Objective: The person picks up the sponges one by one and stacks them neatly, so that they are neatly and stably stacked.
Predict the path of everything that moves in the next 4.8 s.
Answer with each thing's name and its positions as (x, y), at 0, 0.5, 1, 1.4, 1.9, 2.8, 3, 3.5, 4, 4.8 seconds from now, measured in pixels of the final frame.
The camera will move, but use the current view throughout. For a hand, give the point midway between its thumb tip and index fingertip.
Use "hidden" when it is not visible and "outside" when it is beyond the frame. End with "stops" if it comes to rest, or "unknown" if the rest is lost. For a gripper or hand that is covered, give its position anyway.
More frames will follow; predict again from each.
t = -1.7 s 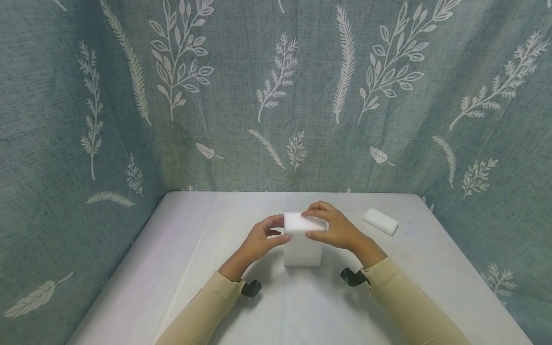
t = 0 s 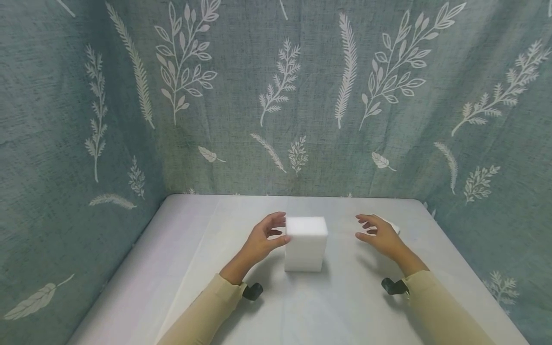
white rectangular sponge: (384, 225) (381, 225) (382, 225) (382, 226) (381, 226) (380, 225) (378, 225) (375, 220) (367, 215) (355, 209)
right hand: (348, 224) (370, 221) (376, 225) unknown

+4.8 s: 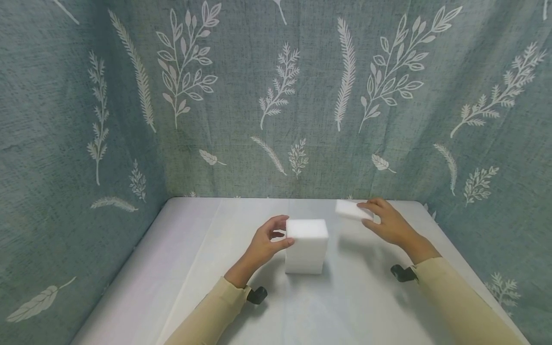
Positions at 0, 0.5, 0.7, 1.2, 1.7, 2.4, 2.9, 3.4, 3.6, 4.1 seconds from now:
white rectangular sponge: (354, 211) (346, 209) (343, 209) (333, 211) (324, 214) (315, 219) (311, 225) stops
right hand: (352, 212) (344, 211) (341, 211) (330, 212) (323, 216) (315, 220) (311, 225) stops

